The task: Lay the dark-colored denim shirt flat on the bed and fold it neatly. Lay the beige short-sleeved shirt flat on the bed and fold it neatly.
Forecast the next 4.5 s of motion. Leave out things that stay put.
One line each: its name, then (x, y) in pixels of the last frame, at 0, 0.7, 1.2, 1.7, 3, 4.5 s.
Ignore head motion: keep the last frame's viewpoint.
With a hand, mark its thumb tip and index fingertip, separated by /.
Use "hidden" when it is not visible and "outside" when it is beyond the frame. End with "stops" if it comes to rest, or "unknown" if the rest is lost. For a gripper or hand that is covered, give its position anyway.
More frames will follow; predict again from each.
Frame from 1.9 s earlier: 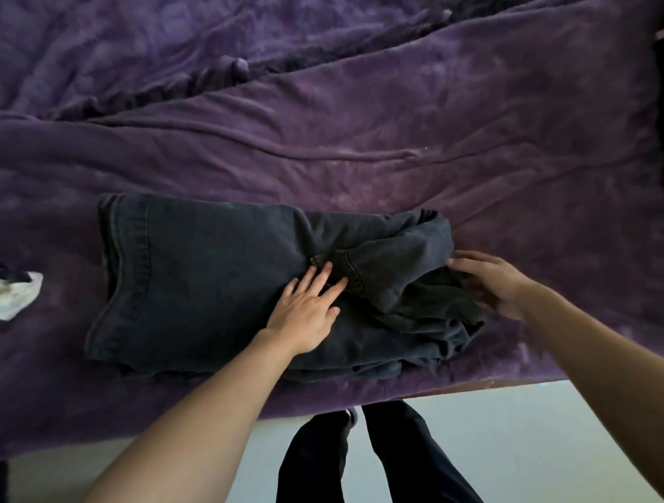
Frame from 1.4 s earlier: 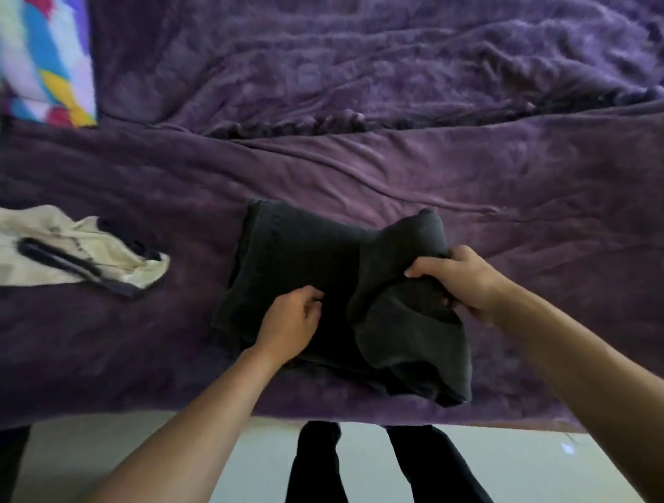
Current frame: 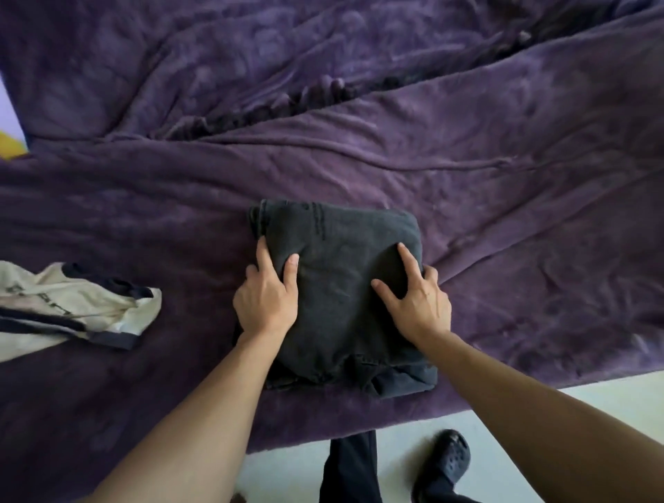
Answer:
dark denim garment: (340, 296) outside outside outside outside outside
left hand: (293, 257)/(259, 239) outside outside outside outside outside
right hand: (374, 279)/(401, 243) outside outside outside outside outside

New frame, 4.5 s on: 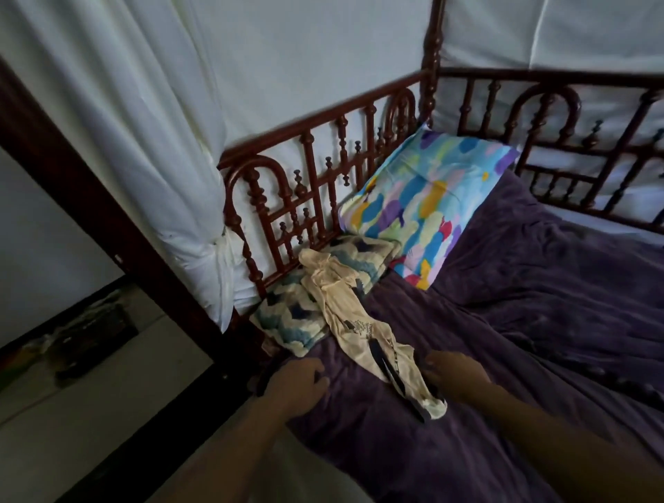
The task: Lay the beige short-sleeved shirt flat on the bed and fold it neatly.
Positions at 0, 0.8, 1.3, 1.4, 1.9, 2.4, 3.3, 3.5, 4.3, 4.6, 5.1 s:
beige printed shirt with dark trim: (358, 327) (356, 310) (401, 298) (407, 300) (433, 254) (453, 247) (497, 224) (527, 273) outside outside outside
left hand: (327, 376)/(322, 373) (368, 340)/(368, 341) (456, 329)/(450, 327) (456, 318)/(447, 313) (459, 233)/(477, 189) (493, 147)/(465, 134) (516, 47)/(528, 46) (600, 84)/(612, 76) outside outside (606, 438)/(599, 416)
right hand: (425, 370)/(427, 369) (433, 374)/(426, 368) (555, 326)/(552, 300) (576, 307)/(581, 280) (510, 140)/(492, 131) (554, 199)/(573, 182) outside outside outside outside outside

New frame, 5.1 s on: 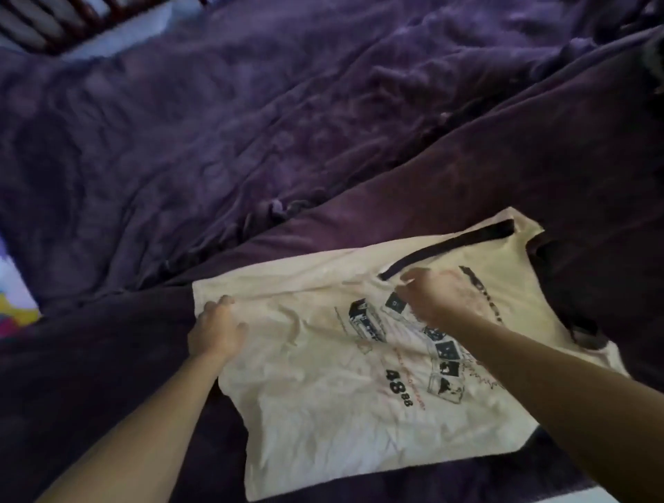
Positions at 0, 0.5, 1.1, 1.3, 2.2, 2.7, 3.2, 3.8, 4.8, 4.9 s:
beige printed shirt with dark trim: (379, 363) (358, 343) (375, 342) (376, 341) (381, 362) (340, 304) (354, 290) (362, 282) (321, 296) (319, 296)
left hand: (243, 321)/(232, 299) (191, 250)/(195, 250) (293, 473)/(275, 466) (271, 479)/(260, 470) (257, 489)/(263, 493) (213, 287)/(210, 276) (324, 325)/(328, 301) (358, 241)/(348, 220) (369, 323)/(370, 295) (372, 323)/(369, 292)
right hand: (400, 280)/(401, 281) (384, 188)/(373, 183) (452, 480)/(447, 428) (474, 435)/(472, 423) (495, 406)/(484, 395) (398, 214)/(401, 202) (521, 229)/(527, 206) (492, 227)/(516, 220) (423, 253)/(434, 236) (409, 259)/(418, 246)

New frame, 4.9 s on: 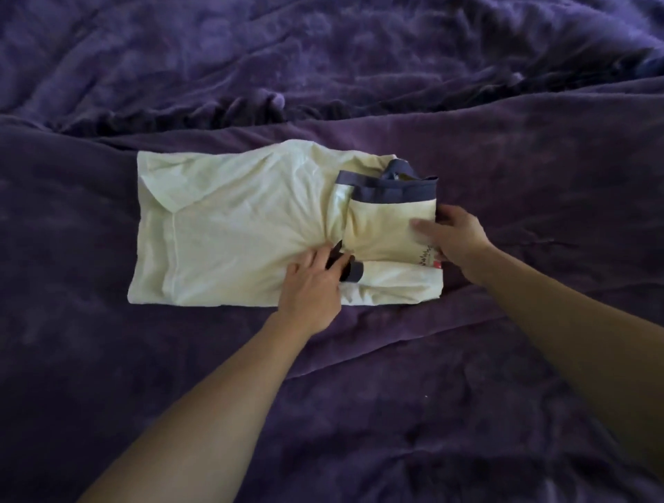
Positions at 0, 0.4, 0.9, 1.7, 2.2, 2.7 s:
beige printed shirt with dark trim: (288, 228) (229, 230) (200, 230) (290, 349) outside hidden
left hand: (338, 280)/(348, 245) (199, 274)/(205, 250) (102, 246)/(95, 228) (242, 346)/(257, 304) outside unknown
right hand: (409, 224)/(423, 217) (282, 194)/(313, 163) (214, 221)/(218, 191) (341, 334)/(348, 285) outside unknown

